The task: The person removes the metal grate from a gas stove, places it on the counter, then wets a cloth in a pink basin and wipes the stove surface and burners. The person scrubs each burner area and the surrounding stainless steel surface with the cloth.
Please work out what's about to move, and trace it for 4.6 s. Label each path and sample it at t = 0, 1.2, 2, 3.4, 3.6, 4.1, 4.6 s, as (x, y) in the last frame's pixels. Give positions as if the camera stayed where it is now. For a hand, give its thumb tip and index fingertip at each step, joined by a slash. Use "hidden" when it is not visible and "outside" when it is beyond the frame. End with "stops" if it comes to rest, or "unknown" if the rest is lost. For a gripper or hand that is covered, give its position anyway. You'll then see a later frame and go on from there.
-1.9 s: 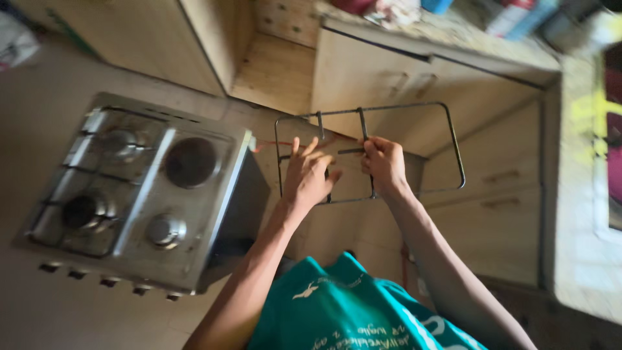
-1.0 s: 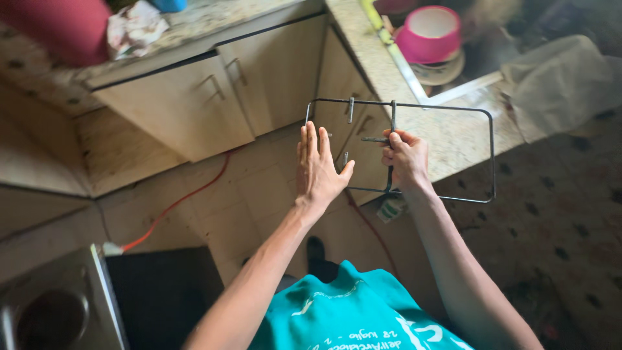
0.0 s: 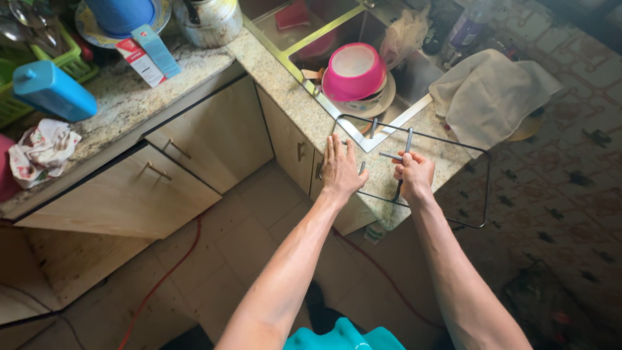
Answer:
black wire stove grate with few prongs: (406, 167) (417, 157) (377, 136) stops
left hand: (366, 171)/(346, 137) (367, 178)/(354, 153) (102, 299)/(141, 275) outside outside outside outside
right hand: (406, 153)/(400, 153) (407, 159)/(420, 150) (182, 238)/(182, 232) outside outside outside outside

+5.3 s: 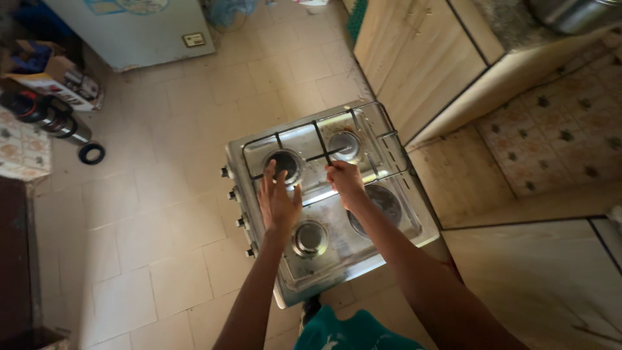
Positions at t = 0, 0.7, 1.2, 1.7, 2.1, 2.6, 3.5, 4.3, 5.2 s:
black wire stove grate with many prongs: (325, 156) (394, 204) (486, 302) outside outside outside outside outside outside
left hand: (298, 188)/(285, 172) (351, 219)/(346, 203) (431, 289)/(436, 272) outside outside outside outside outside outside
right hand: (329, 169)/(324, 169) (387, 218)/(380, 218) (467, 309)/(460, 302) outside outside outside outside outside outside

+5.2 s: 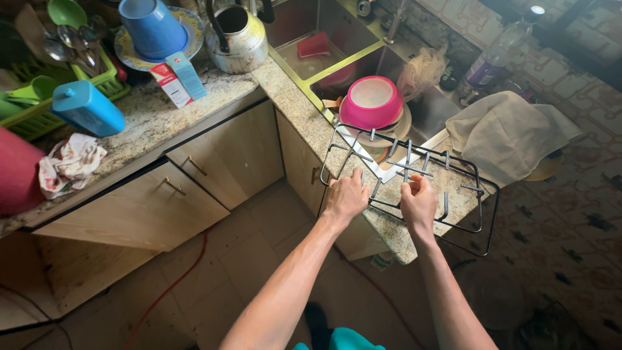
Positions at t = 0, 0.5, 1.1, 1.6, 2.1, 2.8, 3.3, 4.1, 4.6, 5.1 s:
black wire stove grate with many prongs: (404, 172) (393, 191) (359, 214) (359, 214) (359, 214) hidden hidden hidden hidden hidden
pink plastic bucket: (17, 173) (17, 173) (17, 173) (17, 173) (17, 173) (17, 173) (17, 173) (17, 173) (17, 173) outside
left hand: (368, 187)/(359, 173) (350, 212)/(343, 191) (264, 246)/(258, 231) (97, 337)/(140, 316) outside outside outside outside outside outside
right hand: (405, 184)/(413, 177) (393, 215)/(403, 205) (306, 240)/(308, 231) (164, 297)/(156, 292) outside outside outside outside outside outside

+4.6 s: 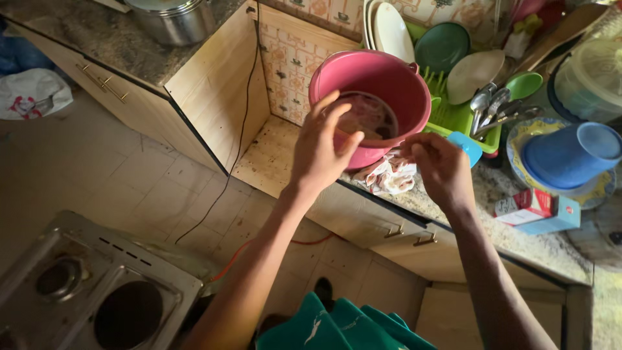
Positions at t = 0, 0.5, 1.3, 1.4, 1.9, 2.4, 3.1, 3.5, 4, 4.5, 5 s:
pink plastic bucket: (369, 107) (385, 94) (405, 95) (406, 97) (401, 94) (404, 100) (415, 102) (419, 102) (414, 107) stops
yellowish cleaning cloth: hidden hidden hidden hidden hidden hidden hidden hidden (417, 107) (433, 87) (436, 93)
left hand: (358, 134)/(344, 106) (382, 140)/(370, 124) (367, 96)/(343, 79) (365, 94)/(345, 78) (393, 115)/(365, 82) (376, 125)/(370, 83) (385, 124)/(379, 84) (384, 117)/(382, 79) (422, 127)/(401, 87) (417, 99)/(417, 88) (399, 108)/(395, 88)
right hand: (416, 147)/(408, 141) (400, 140)/(398, 129) (401, 137)/(408, 125) (400, 138)/(405, 126) (416, 134)/(422, 120) (408, 142)/(410, 134) (385, 129)/(373, 114) (381, 131)/(369, 122) (418, 92)/(403, 93) (424, 93)/(420, 73) (421, 98)/(421, 90)

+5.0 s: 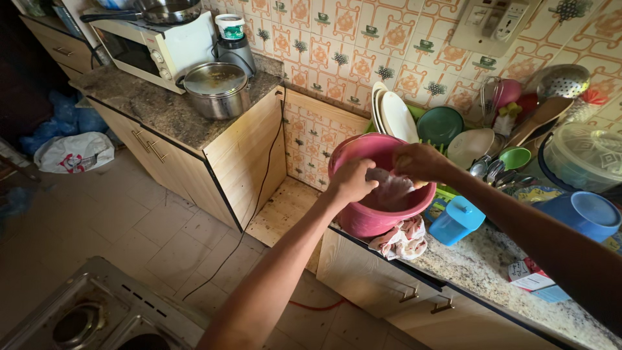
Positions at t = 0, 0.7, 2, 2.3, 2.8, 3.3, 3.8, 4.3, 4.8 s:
yellowish cleaning cloth: (410, 171) (401, 174) hidden hidden hidden hidden (415, 164) (322, 197) (225, 234)
left hand: (376, 183)/(372, 164) (376, 187)/(374, 170) (392, 181)/(388, 153) (393, 183)/(389, 154) (390, 185)/(388, 153) (390, 191)/(390, 158) (390, 179)/(382, 158) (315, 198)/(322, 198) (223, 227)/(230, 227)
right hand: (397, 175)/(397, 167) (392, 177)/(391, 175) (412, 167)/(421, 171) (408, 163)/(414, 171) (406, 166)/(415, 171) (409, 180)/(414, 181) (408, 166)/(416, 153) (329, 199)/(321, 182) (244, 247)/(227, 220)

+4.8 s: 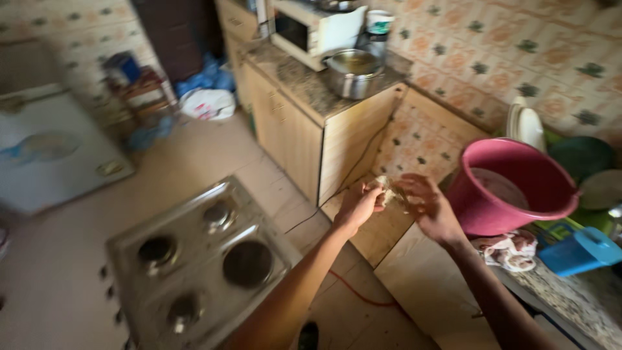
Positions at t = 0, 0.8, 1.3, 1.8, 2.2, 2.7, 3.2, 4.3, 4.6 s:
yellowish cleaning cloth: (385, 192) (295, 207) (249, 237) (247, 235) (257, 214) (260, 160) (235, 161) (240, 163) (227, 179)
left hand: (379, 186)/(380, 190) (283, 208)/(289, 200) (239, 238)/(237, 227) (234, 236)/(231, 232) (229, 223)/(220, 212) (239, 215)/(218, 196) (238, 213)/(216, 197) (231, 215)/(203, 198) (233, 212)/(204, 195)
right hand: (407, 206)/(403, 178) (306, 200)/(290, 189) (247, 238)/(249, 220) (246, 235)/(250, 219) (258, 212)/(260, 204) (261, 160)/(262, 155) (243, 151)/(239, 148) (246, 172)/(238, 164) (236, 177)/(224, 178)

